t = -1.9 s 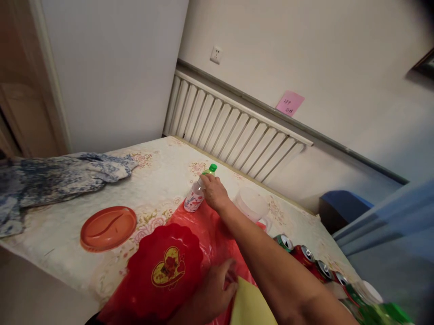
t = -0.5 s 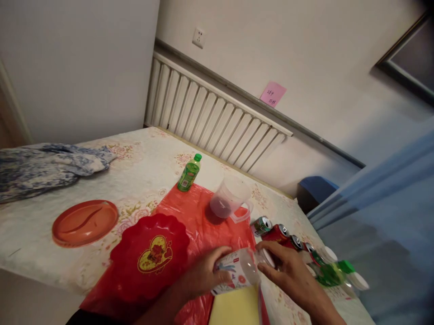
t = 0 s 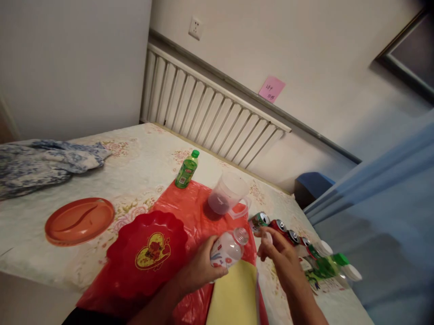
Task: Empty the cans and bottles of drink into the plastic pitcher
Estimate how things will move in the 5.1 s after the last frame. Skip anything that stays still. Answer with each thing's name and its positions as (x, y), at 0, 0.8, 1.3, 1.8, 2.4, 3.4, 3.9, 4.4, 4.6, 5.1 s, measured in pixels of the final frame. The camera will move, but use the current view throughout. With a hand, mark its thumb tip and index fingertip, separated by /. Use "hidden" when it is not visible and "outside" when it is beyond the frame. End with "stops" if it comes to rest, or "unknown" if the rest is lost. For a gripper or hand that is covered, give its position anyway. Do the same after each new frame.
clear plastic bottle with fruit-print label: (227, 249) (215, 236) (217, 237) stops
white bottle cap: (267, 238) (233, 287) stops
translucent plastic pitcher: (227, 194) (227, 194) (223, 191) (235, 190) (266, 227) (272, 245) (272, 243) (271, 242) stops
left hand: (222, 271)/(222, 242) (213, 250)/(208, 228) (213, 253)/(209, 229) stops
right hand: (260, 239)/(256, 232) (256, 226)/(254, 225) (244, 192)/(242, 204) (267, 180)/(269, 193) (296, 199)/(309, 219) (292, 211)/(310, 227) (290, 209)/(309, 223) (287, 207)/(308, 219) (286, 206)/(307, 218) (283, 205)/(304, 216)

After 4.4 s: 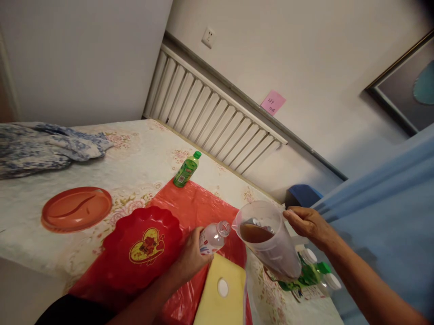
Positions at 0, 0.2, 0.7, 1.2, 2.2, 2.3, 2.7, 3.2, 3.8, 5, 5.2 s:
clear plastic bottle with fruit-print label: (213, 237) (213, 237) (213, 237) (213, 238) (213, 238) (213, 238) (213, 238) (213, 238) (213, 238) (217, 250) (219, 253)
translucent plastic pitcher: (268, 239) (268, 239) (267, 238) (268, 238) (270, 237) (270, 237) (270, 237) (269, 237) (261, 240) (244, 217) (234, 210)
left hand: (209, 253)/(206, 230) (208, 253)/(205, 230) (209, 253)/(206, 231) (210, 253)/(206, 230) (210, 253)/(206, 230) (210, 253)/(206, 231) (210, 253)/(206, 231) (210, 253)/(206, 231) (209, 254)/(207, 231) (208, 270)/(211, 240) (209, 274)/(212, 242)
right hand: (282, 212)/(299, 225) (281, 211)/(298, 224) (278, 209)/(296, 222) (279, 209)/(296, 221) (279, 209)/(297, 221) (279, 209)/(297, 221) (279, 209)/(297, 221) (278, 209)/(295, 221) (280, 216)/(294, 231) (269, 212)/(270, 223) (260, 207)/(259, 215)

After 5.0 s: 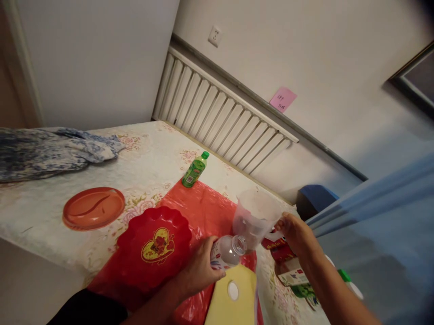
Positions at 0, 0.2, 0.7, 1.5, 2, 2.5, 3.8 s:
clear plastic bottle with fruit-print label: (227, 252) (228, 255) (231, 262) (229, 256) stops
white bottle cap: (233, 290) (233, 290) (233, 290) (233, 290) (234, 291) (251, 261) (245, 247)
translucent plastic pitcher: (254, 218) (244, 211) (222, 210) stops
left hand: (218, 272)/(220, 241) (219, 276)/(221, 243) (223, 284)/(226, 248) (221, 276)/(225, 243) stops
right hand: (281, 214)/(283, 226) (271, 209)/(270, 217) (249, 210)/(249, 219) (244, 269)/(247, 254) (234, 300)/(233, 283) (250, 265)/(249, 253) (242, 252)/(237, 238)

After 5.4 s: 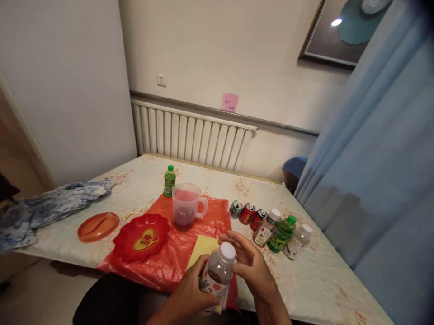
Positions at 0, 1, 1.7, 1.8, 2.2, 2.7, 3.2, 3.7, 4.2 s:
clear plastic bottle with fruit-print label: hidden (216, 278) (216, 279) (216, 279) (221, 272) (241, 232) (250, 218) (251, 220) (251, 224)
white bottle cap: hidden (227, 253) (226, 255) (226, 254) (229, 246) (248, 213) (256, 204) (258, 208) (258, 211)
right hand: (235, 270)/(228, 233) (228, 268)/(226, 237) (229, 271)/(226, 238) (229, 270)/(226, 239) (242, 254)/(240, 236) (253, 264)/(249, 263) (250, 270)/(247, 271) stops

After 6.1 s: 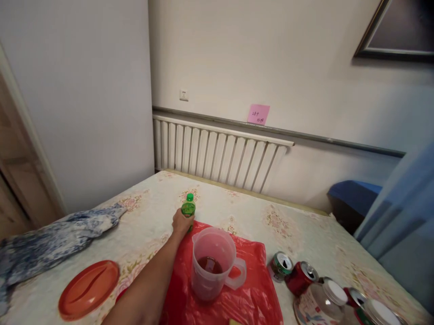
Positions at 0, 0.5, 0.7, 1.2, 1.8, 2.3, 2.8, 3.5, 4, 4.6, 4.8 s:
green plastic bottle: (188, 214) (169, 227) (168, 269) outside outside outside outside outside stops
green bottle cap: (190, 197) (168, 200) (162, 229) (203, 313) (211, 304) (212, 302) (214, 314) (253, 315) outside outside outside
left hand: (193, 215)/(186, 210) (177, 228)/(168, 222) (177, 268)/(167, 253) outside/(197, 324) outside outside outside outside outside stops

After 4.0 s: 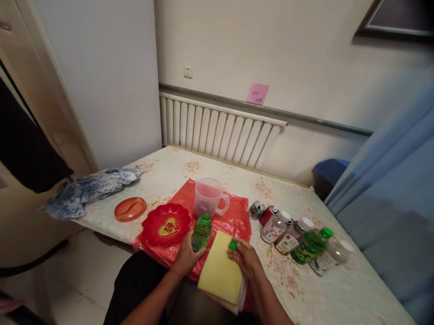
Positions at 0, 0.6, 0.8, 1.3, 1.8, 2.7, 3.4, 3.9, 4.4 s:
translucent plastic pitcher: (207, 199) (207, 199) (207, 199) (208, 199) (216, 187) (241, 212) (241, 218) (239, 217) (237, 216)
right hand: (234, 243)/(234, 239) (232, 244)/(231, 245) (234, 228)/(232, 228) (221, 197)/(220, 203) (234, 180)/(235, 188) (254, 189)/(265, 198) (245, 195)/(259, 201) (240, 195)/(255, 201) (235, 195)/(249, 201)

